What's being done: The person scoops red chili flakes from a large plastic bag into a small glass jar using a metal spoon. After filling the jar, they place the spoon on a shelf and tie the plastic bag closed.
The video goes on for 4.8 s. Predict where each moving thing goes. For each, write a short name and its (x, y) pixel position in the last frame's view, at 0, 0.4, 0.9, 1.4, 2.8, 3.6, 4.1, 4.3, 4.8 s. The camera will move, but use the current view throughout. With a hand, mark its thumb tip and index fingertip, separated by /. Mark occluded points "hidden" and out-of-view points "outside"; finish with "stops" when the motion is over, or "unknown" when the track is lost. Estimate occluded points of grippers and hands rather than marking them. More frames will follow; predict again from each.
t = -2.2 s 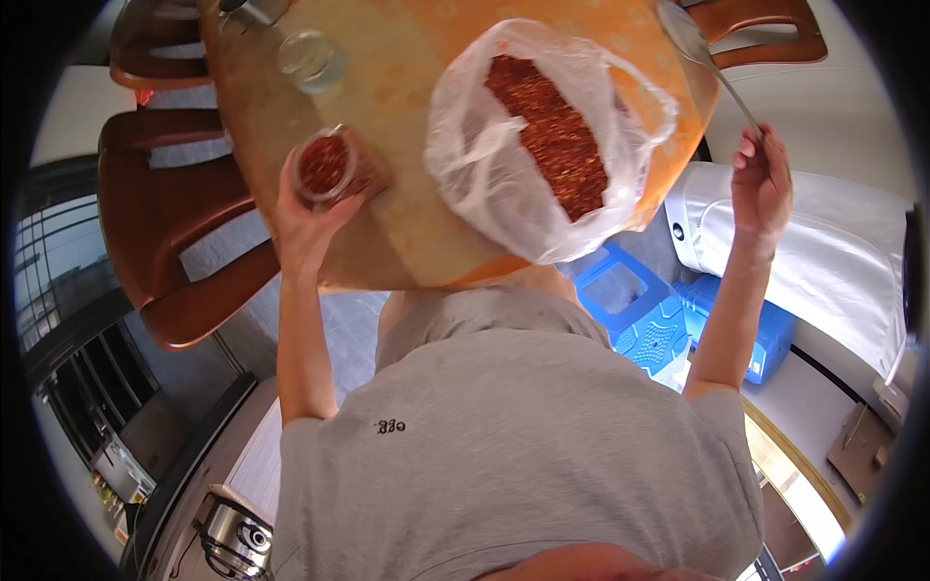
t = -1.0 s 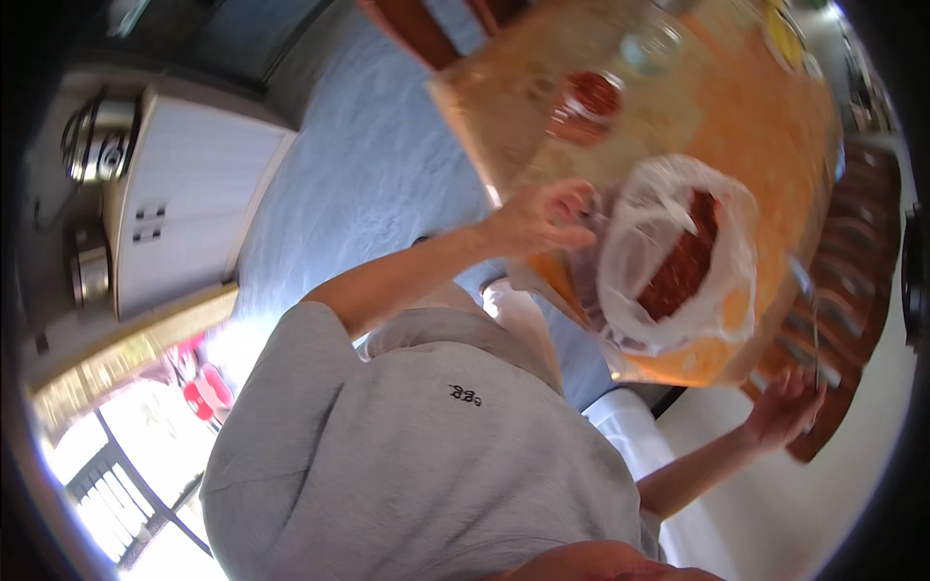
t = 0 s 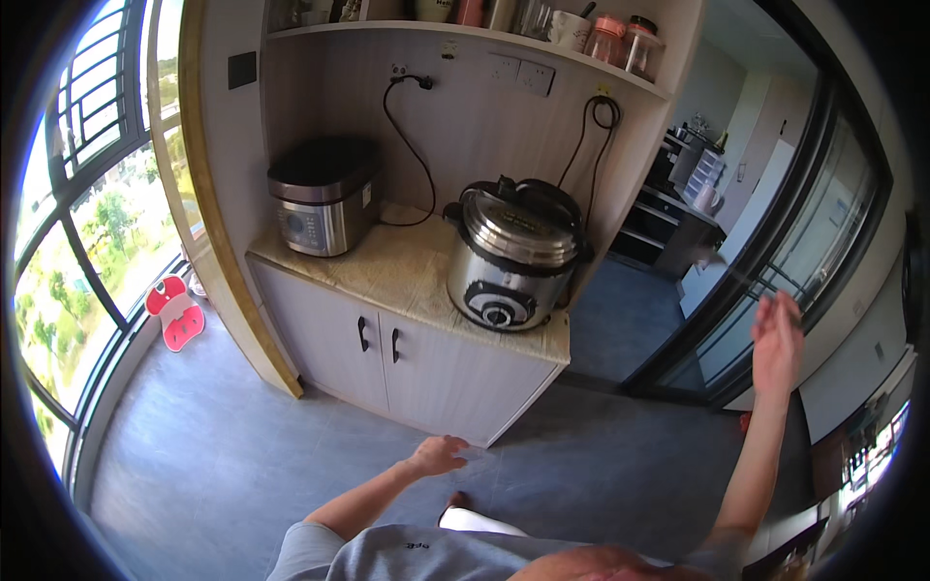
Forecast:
metal spoon: (738, 276) (636, 5) outside hidden hidden hidden hidden hidden hidden
left hand: (464, 465)/(467, 448) (368, 474)/(360, 477) (350, 439)/(346, 443) (342, 443)/(341, 448) outside unknown
right hand: (786, 309)/(778, 290) (660, 4)/(660, 4) outside outside unknown

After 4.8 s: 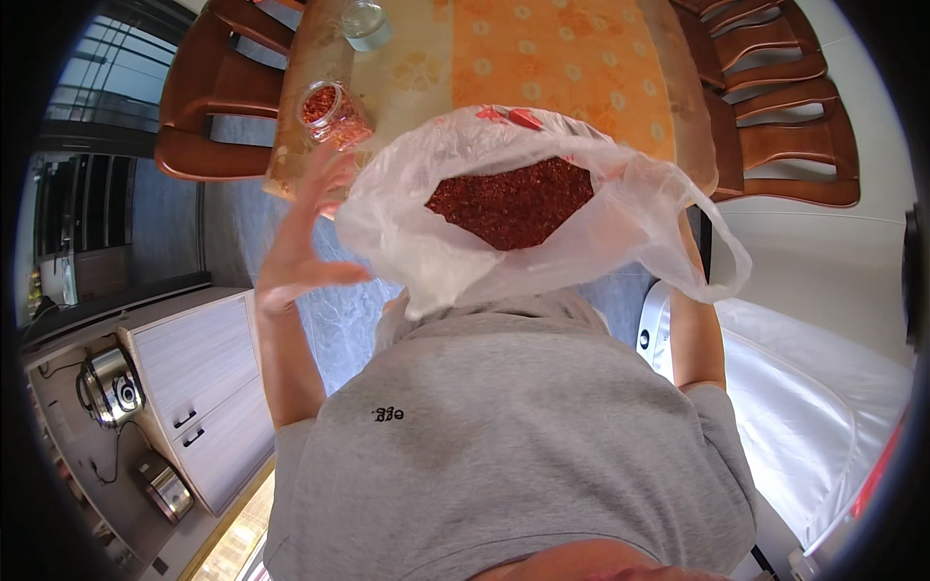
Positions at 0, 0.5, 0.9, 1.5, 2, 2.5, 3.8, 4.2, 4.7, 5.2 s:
plastic bag of chili flakes: (516, 206) (516, 194) (487, 165) (521, 167) (509, 177) (511, 181) (526, 165) (536, 151) (518, 170) (379, 337)
left hand: (368, 277)/(338, 145) (495, 202)/(499, 193) (502, 151)/(509, 140) (538, 197)/(501, 129) (529, 151)/(518, 129) (496, 207)/(438, 141) (531, 209)/(474, 189) (558, 207)/(501, 168) (515, 258)/(446, 217) (384, 331)/(355, 251)
right hand: (612, 207)/(632, 142) (622, 217)/(635, 160) (556, 184)/(548, 144) (566, 101)/(559, 85) (564, 170)/(546, 123) (522, 129)/(508, 108) (568, 94)/(553, 105) (574, 94)/(544, 98) (557, 77)/(530, 90) (378, 312)/(342, 275)

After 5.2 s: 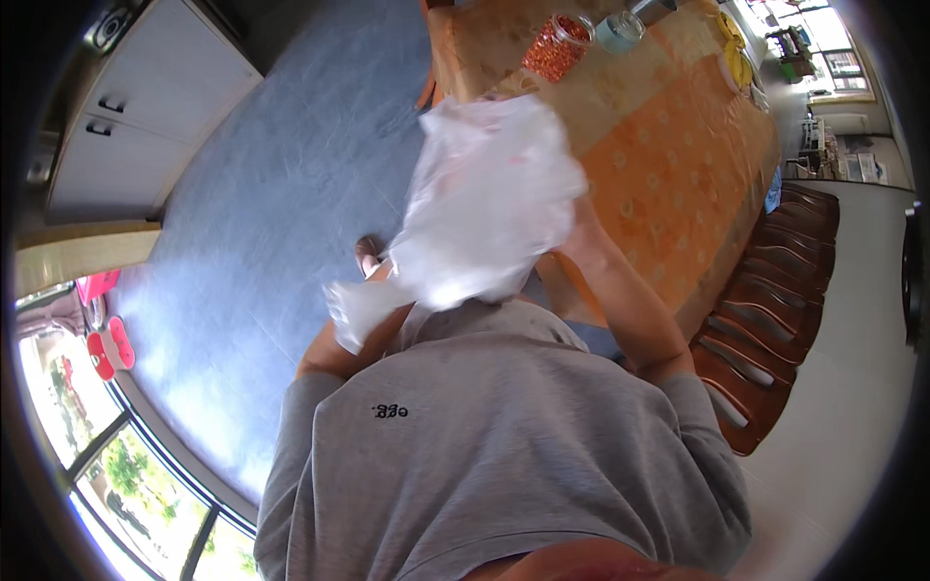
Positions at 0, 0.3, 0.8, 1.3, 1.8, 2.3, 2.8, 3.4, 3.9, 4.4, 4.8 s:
plastic bag of chili flakes: (487, 196) (362, 130) (271, 196) (252, 188) (294, 204) (302, 159) (277, 163) (290, 187) (271, 115) (326, 147) (546, 152)
left hand: (509, 196)/(505, 124) (372, 117)/(412, 61) (275, 175)/(314, 137) (304, 150)/(318, 144) (318, 149)/(326, 135) (302, 185)/(326, 194) (298, 171)/(317, 181) (286, 208)/(288, 215) (242, 165)/(261, 175) (336, 214)/(343, 226) (542, 233)/(517, 249)
right hand: (508, 179)/(503, 123) (341, 186)/(309, 110) (267, 182)/(245, 134) outside (318, 123)/(285, 117) (314, 183)/(315, 187) (307, 239)/(312, 249) (340, 126)/(334, 131) (301, 178)/(289, 187) (358, 208)/(359, 212) (531, 241)/(524, 220)

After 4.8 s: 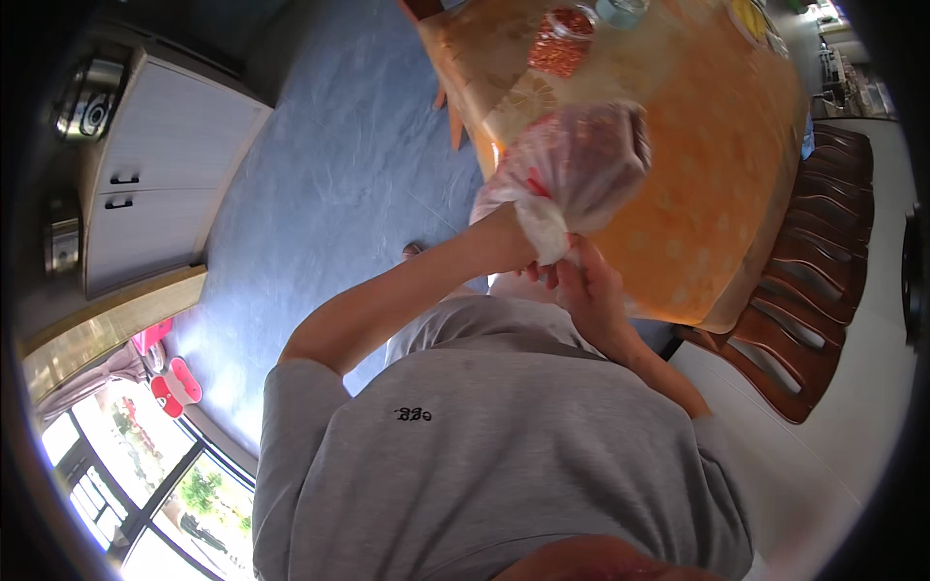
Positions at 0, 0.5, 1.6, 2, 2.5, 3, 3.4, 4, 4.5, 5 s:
plastic bag of chili flakes: (567, 167) (633, 201) (631, 199) (632, 196) (637, 197) (629, 192) stops
left hand: (572, 252)/(549, 269) (617, 231)/(606, 225) (625, 227)/(627, 221) (625, 228)/(630, 217) (630, 233)/(642, 210) (622, 237)/(635, 215) (633, 235)/(637, 218) (647, 247)/(653, 216) (642, 239)/(643, 212) (640, 239)/(647, 211)
right hand: (562, 260)/(553, 239) (653, 249)/(653, 235) (638, 265)/(640, 249) (635, 267)/(634, 248) (642, 243)/(629, 242) (644, 234)/(632, 245) (642, 244)/(645, 266) (649, 227)/(639, 245) (645, 233)/(638, 247) (648, 236)/(637, 245)

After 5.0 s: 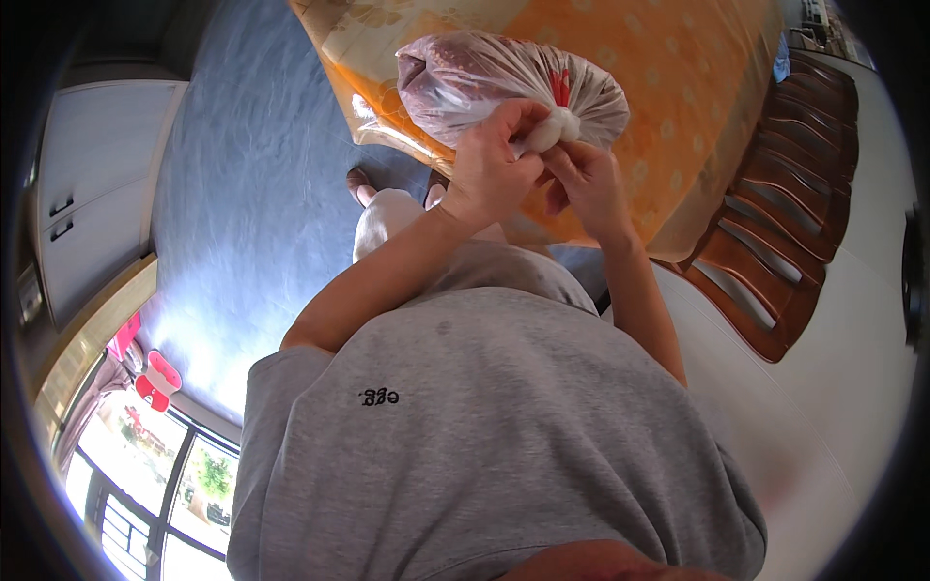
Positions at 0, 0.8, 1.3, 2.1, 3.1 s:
plastic bag of chili flakes: (511, 90) (514, 87) (517, 79) (506, 96) (361, 78)
left hand: (534, 151)/(542, 115) (507, 128)/(511, 105) (529, 141)/(559, 105) (575, 140)/(610, 96) (262, 58)/(312, 42)
right hand: (548, 146)/(537, 160) (559, 148)/(554, 165) (551, 134)/(546, 155) (621, 133)/(607, 142) (234, 161)/(231, 143)

